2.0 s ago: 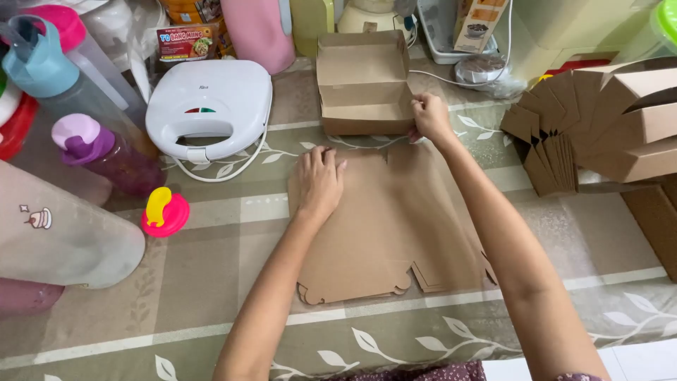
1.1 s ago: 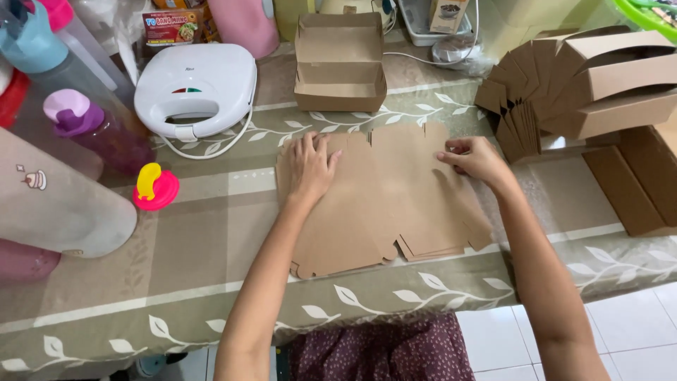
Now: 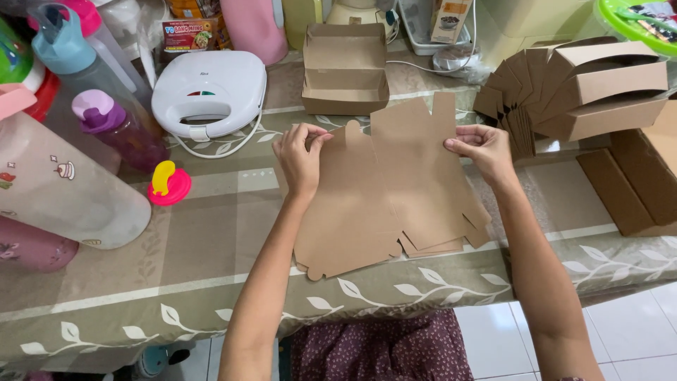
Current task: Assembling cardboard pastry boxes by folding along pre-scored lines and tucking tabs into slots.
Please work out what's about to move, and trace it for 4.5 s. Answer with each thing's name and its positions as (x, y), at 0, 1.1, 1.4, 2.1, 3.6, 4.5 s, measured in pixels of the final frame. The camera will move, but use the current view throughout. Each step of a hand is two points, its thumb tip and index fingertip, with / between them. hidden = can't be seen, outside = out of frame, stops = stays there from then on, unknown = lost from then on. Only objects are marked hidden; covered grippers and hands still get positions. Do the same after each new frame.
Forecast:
brown cardboard box blank: (383, 185) (390, 169) (390, 118) (394, 175) (394, 177) (393, 170)
left hand: (331, 132)/(323, 136) (301, 119)/(295, 115) (209, 114)/(220, 108) (366, 232)/(365, 228) (345, 241)/(345, 217) (339, 199)/(335, 184)
right hand: (445, 144)/(455, 131) (441, 135)/(456, 116) (527, 112)/(498, 113) (383, 236)/(387, 233) (456, 233)/(459, 227) (460, 171)/(467, 183)

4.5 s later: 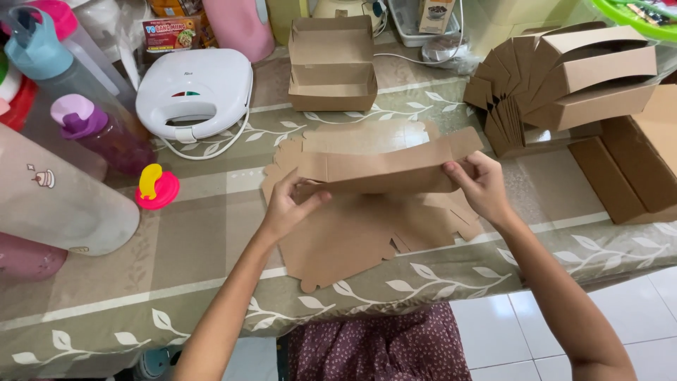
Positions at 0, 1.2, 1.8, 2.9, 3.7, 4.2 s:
brown cardboard box blank: (381, 164) (371, 168) (368, 166) (373, 129) (370, 154) (369, 155)
left hand: (327, 195)/(322, 180) (349, 205)/(349, 206) (311, 206)/(295, 175) (319, 162)/(296, 151) (362, 193)/(366, 196) (330, 190)/(331, 196)
right hand: (449, 163)/(456, 174) (395, 202)/(408, 138) (426, 201)/(438, 164) (418, 171)/(436, 138) (384, 185)/(382, 198) (427, 182)/(423, 192)

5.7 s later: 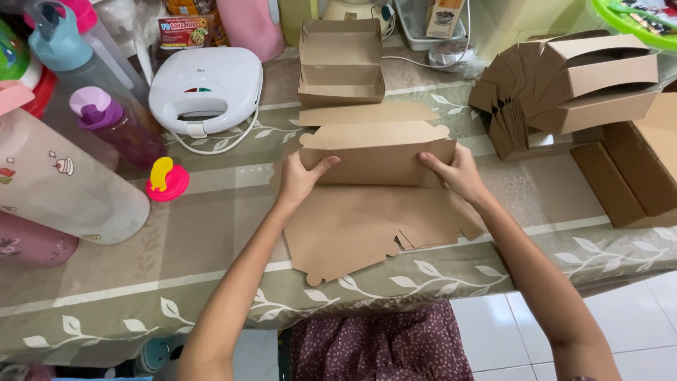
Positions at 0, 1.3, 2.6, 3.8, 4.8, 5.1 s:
brown cardboard box blank: (376, 148) (382, 183) (382, 118) (383, 107) (383, 113) (381, 113)
left hand: (343, 154)/(325, 151) (373, 241)/(364, 239) (315, 126)/(284, 136) (334, 131)/(334, 122) (335, 129)/(339, 129) (340, 140)/(339, 138)
right hand: (421, 158)/(430, 160) (398, 237)/(394, 242) (462, 123)/(485, 100) (434, 128)/(454, 110) (430, 136)/(431, 136) (476, 115)/(451, 107)

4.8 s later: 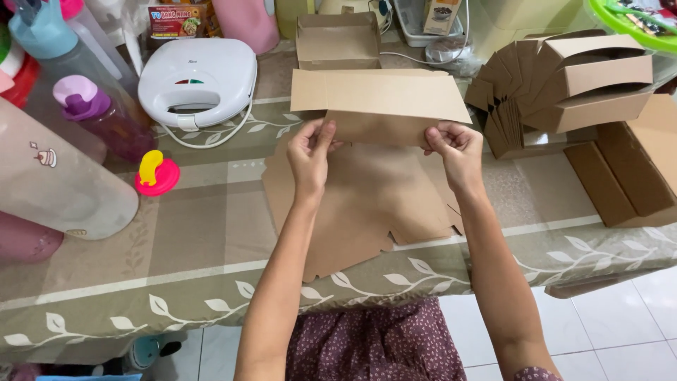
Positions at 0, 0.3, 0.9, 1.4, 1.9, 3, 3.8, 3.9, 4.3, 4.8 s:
brown cardboard box blank: (381, 106) (379, 105) (374, 142) (379, 139) (383, 134) (388, 129) (386, 112) (391, 111) (389, 91) (374, 89)
left hand: (332, 121)/(337, 121) (338, 132)/(336, 130) (296, 126)/(303, 121) (321, 129)/(317, 119) (320, 126)/(328, 128) (348, 127)/(347, 124) (351, 126)/(345, 125) (347, 126)/(331, 111) (321, 120)/(288, 100) (316, 119)/(321, 110)
right hand: (428, 130)/(428, 131) (475, 110)/(450, 101) (447, 126)/(446, 114) (443, 122)/(442, 105) (452, 116)/(456, 95) (438, 123)/(440, 126) (428, 126)/(431, 121) (434, 125)/(437, 124) (427, 126)/(432, 128) (419, 131)/(424, 127)

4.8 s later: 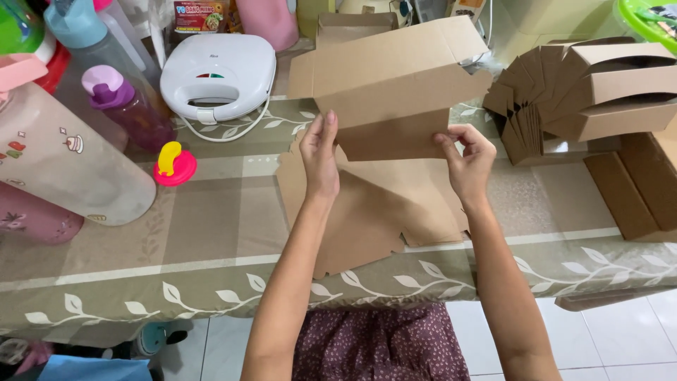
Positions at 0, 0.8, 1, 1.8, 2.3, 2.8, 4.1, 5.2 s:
brown cardboard box blank: (391, 90) (410, 100) (416, 92) (398, 119) (405, 116) (412, 112) (403, 107) (417, 132)
left hand: (332, 118)/(337, 109) (363, 129)/(363, 144) (363, 134)/(360, 150) (314, 124)/(314, 112) (355, 122)/(328, 112) (356, 126)/(357, 119) (341, 118)/(286, 97) (359, 128)/(359, 138)
right hand: (435, 134)/(440, 130) (473, 124)/(469, 119) (474, 127)/(469, 127) (480, 120)/(489, 108) (450, 124)/(451, 119) (472, 123)/(464, 119) (451, 124)/(456, 126) (496, 119)/(493, 98)

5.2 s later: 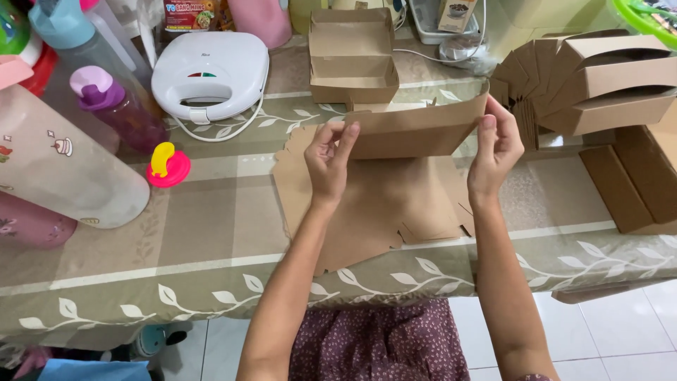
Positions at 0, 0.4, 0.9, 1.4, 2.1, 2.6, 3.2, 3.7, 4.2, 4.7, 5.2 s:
brown cardboard box blank: (413, 129) (414, 133) (420, 157) (409, 118) (369, 119) (356, 133) (357, 133) (348, 136) (329, 129) (332, 133) (340, 129)
left hand: (354, 126)/(354, 136) (373, 136)/(369, 136) (371, 210)/(371, 167) (375, 162)/(369, 157) (368, 151)/(370, 144) (366, 154)/(367, 150) (368, 154)/(370, 146) (387, 162)/(377, 155) (357, 128)/(358, 117) (361, 128)/(362, 117) (366, 134)/(368, 129)
right hand: (492, 115)/(489, 93) (489, 114)/(474, 124) (531, 109)/(509, 117) (490, 133)/(506, 119) (396, 151)/(387, 142) (402, 162)/(380, 154) (391, 156)/(384, 156) (384, 160)/(389, 129) (376, 167)/(370, 143) (403, 150)/(393, 148) (393, 153)/(402, 152)

